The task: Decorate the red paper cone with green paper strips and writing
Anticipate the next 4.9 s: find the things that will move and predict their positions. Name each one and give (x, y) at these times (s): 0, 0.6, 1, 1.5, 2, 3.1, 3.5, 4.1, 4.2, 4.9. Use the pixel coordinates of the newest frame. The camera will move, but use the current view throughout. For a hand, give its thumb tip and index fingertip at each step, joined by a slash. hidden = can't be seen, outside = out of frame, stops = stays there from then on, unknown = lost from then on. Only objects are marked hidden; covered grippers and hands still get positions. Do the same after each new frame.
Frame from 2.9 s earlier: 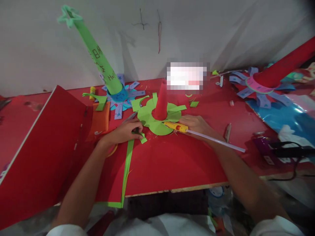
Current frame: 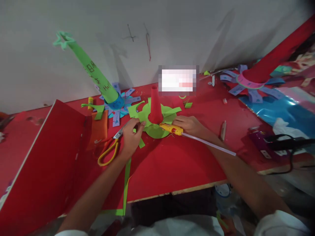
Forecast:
short green paper strip: (144, 125) (146, 123) (148, 122) (153, 125) (155, 126) (159, 131) (160, 134) (160, 136) stops
left hand: (144, 121)/(140, 128) (145, 119)/(142, 127) (149, 121)/(149, 122) (151, 128)/(155, 126) (152, 131)/(157, 129) (155, 133)/(157, 133) (161, 139)/(156, 136) stops

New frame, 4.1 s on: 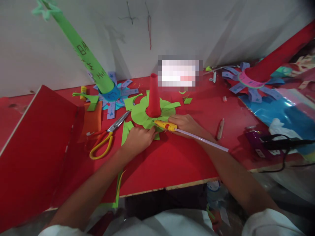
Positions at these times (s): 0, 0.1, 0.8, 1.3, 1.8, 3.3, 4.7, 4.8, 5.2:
left hand: (155, 133)/(151, 131) (155, 133)/(151, 130) (154, 134)/(152, 130) (155, 134)/(152, 130) (155, 133)/(152, 130) (154, 133)/(152, 130) (154, 133)/(152, 129) (154, 130)/(153, 129) (156, 103)/(154, 89)

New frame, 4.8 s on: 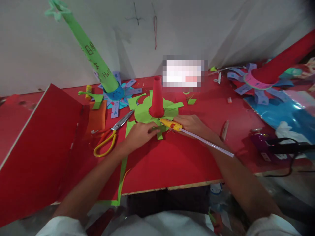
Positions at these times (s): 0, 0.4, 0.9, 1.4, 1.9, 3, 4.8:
yellow hot glue gun: (172, 125) (174, 124) (179, 124) (179, 125) (180, 125) (177, 125) hidden
red paper cone with green flower base: (157, 102) (157, 101) (153, 96) (155, 99) (160, 100) (158, 98) (158, 98)
short green paper strip: (159, 132) (159, 131) (162, 128) (167, 112) (168, 108) (174, 106) (174, 106)
short green paper strip: (133, 123) (133, 123) (133, 123) (133, 123) (133, 123) (133, 123) (129, 111)
left hand: (158, 129)/(156, 128) (160, 103)/(158, 89) (158, 94)/(154, 89) (161, 96)/(155, 88) (162, 103)/(161, 92) (135, 110)/(135, 108) (131, 113)/(130, 114)
right hand: (172, 130)/(176, 128) (174, 126)/(178, 125) (178, 122)/(179, 122) (178, 122)/(178, 122) (178, 124)/(178, 122) (175, 125)/(178, 125) unknown

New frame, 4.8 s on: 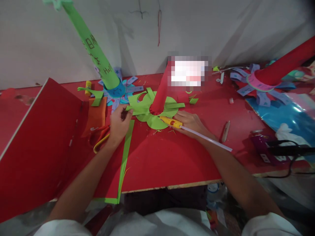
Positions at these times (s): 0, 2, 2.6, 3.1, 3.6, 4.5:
short green paper strip: (130, 108) (155, 120) (146, 112) (142, 111) (152, 116) (159, 120)
left hand: (132, 111)/(131, 112) (158, 130)/(157, 132) (143, 114)/(142, 113) (141, 112)/(137, 112) (150, 118)/(148, 119) (158, 129)/(157, 130)

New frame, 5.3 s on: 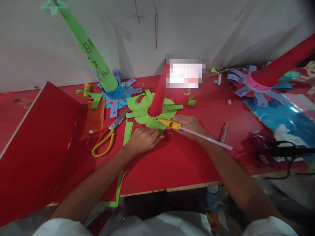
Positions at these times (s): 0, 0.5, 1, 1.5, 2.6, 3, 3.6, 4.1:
left hand: (161, 136)/(156, 135) (158, 133)/(156, 131) (157, 132)/(155, 131) (157, 132)/(154, 131) (155, 131)/(155, 132) stops

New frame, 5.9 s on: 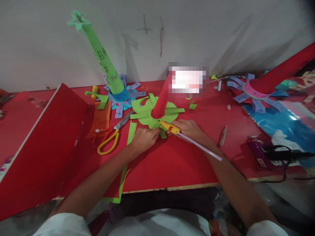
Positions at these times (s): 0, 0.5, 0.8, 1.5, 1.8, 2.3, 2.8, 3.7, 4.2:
right hand: (168, 131)/(173, 130) (168, 133)/(172, 131) (167, 132)/(171, 130) (168, 130)/(174, 130) (168, 130)/(174, 130) (167, 130)/(173, 130) (166, 128)/(173, 129) (170, 125)/(177, 127) (173, 130)/(176, 128)

